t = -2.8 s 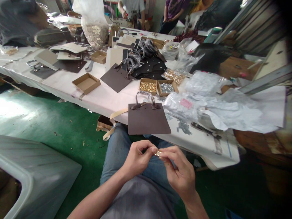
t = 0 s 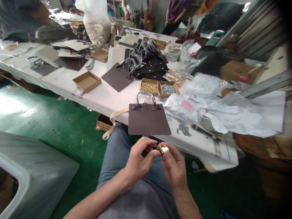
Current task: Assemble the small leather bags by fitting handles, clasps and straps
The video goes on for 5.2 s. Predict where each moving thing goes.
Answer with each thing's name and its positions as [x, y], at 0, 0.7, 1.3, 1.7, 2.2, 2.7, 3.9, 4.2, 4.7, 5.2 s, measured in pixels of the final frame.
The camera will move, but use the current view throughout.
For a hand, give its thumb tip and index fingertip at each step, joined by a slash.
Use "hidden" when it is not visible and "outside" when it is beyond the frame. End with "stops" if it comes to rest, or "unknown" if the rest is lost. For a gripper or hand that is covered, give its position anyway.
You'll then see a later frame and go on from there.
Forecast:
brown leather bag panel with handle: [149, 119] [149, 119] [149, 120] [146, 120] [145, 121] [145, 122] [142, 127] [142, 128] [143, 130] [144, 132]
small gold clasp: [164, 149] [162, 150] [164, 142] [160, 124] [168, 115] [161, 115] [149, 112] [147, 114] [146, 116] [145, 117]
left hand: [159, 152]/[158, 145] [159, 151]/[159, 146] [135, 111]/[135, 105] [140, 110]/[138, 106] [137, 112]/[134, 108] [134, 111]/[134, 108] [136, 112]/[137, 110] [137, 113]/[137, 109] [136, 113]/[136, 113] [136, 114]/[136, 112]
right hand: [165, 151]/[163, 144] [164, 151]/[162, 145] [164, 145]/[163, 139] [158, 127]/[156, 123] [168, 115]/[164, 112] [162, 117]/[160, 112] [150, 113]/[149, 112] [150, 116]/[147, 114] [148, 118]/[144, 117] [148, 119]/[143, 121]

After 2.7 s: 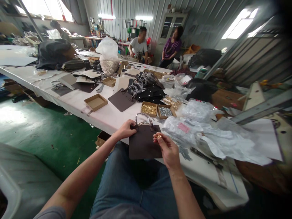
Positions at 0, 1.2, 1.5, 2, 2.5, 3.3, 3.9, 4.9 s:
brown leather bag panel with handle: [145, 142] [141, 147] [141, 148] [142, 150] [143, 152] [144, 153] [144, 154] [144, 155]
small gold clasp: [158, 136] [148, 133] [146, 135] [145, 136] [144, 137] [143, 138] stops
left hand: [135, 131]/[135, 128] [137, 132]/[137, 130] [137, 133]/[138, 130] [136, 133]/[136, 133] [136, 134]/[137, 132] [136, 135]/[137, 134] [134, 136]/[135, 135] [134, 135]/[133, 135]
right hand: [159, 138]/[158, 133] [149, 134]/[148, 133] [148, 136]/[146, 135] [147, 138]/[144, 137] [147, 139]/[142, 141] [145, 140]/[142, 142] [145, 140]/[142, 142] [142, 139]/[143, 142]

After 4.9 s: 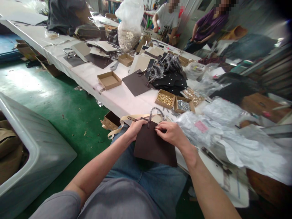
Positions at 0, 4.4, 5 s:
small gold clasp: [156, 128] [156, 128] [161, 133]
right hand: [157, 129]/[157, 132] [160, 130]/[155, 125] [162, 133]/[167, 125]

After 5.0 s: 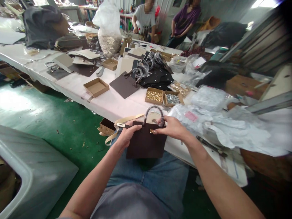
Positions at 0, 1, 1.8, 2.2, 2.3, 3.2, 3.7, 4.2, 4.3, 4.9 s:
brown leather bag panel with handle: [147, 141] [153, 144] [147, 153] [152, 158] [153, 159] [150, 144] [153, 139] [188, 150] [195, 150] [188, 174]
left hand: [142, 126]/[143, 125] [152, 146]/[147, 132] [141, 146]/[140, 142] [144, 156]/[143, 155] [145, 158]/[143, 157] [142, 130]/[136, 132] [149, 134]/[145, 134] [206, 196]/[204, 153] [224, 218]/[218, 163] [160, 157]/[180, 121]

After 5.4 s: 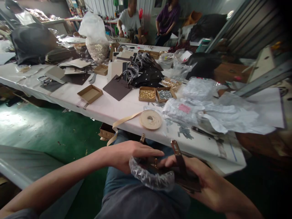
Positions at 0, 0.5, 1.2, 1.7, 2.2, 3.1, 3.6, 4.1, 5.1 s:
brown leather bag panel with handle: [164, 172] [167, 161] [163, 171] [163, 171] [162, 161] [159, 167] [158, 166] [156, 166] [158, 135]
left hand: [146, 170]/[167, 156] [148, 170]/[163, 167] [146, 172]/[160, 165] [151, 180]/[162, 168] [145, 174]/[160, 165] [143, 173]/[156, 166] [144, 172]/[156, 166] [149, 167]/[154, 168] [154, 124]/[152, 123]
right hand: [182, 172]/[176, 150] [175, 186]/[164, 171] [172, 176]/[169, 171] [173, 176]/[170, 161] [173, 169]/[203, 137] [169, 167]/[163, 166] [166, 169]/[156, 160] [164, 163]/[160, 160] [161, 124]/[159, 115]

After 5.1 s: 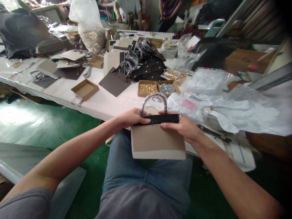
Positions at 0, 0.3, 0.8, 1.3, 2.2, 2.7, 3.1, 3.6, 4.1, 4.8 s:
brown leather bag panel with handle: [158, 137] [154, 126] [153, 127] [150, 128] [152, 128] [152, 129] [150, 128] stops
white cloth gloves: [235, 112] [235, 112] [235, 112] [235, 112] [235, 112] [235, 112] [235, 112] [233, 116] [229, 116] [225, 109]
left hand: [153, 125]/[151, 122] [150, 115]/[147, 112] [147, 116]/[143, 109] [147, 115]/[140, 110] [147, 116]/[140, 109] [147, 115]/[141, 110] stops
right hand: [161, 125]/[160, 114] [156, 115]/[156, 108] [156, 116]/[161, 110] [156, 117]/[165, 107] [169, 106]/[170, 104] [194, 101]/[194, 102] [223, 114]/[222, 112] [260, 118]/[245, 111] [277, 122]/[283, 120] [243, 99]/[231, 98]

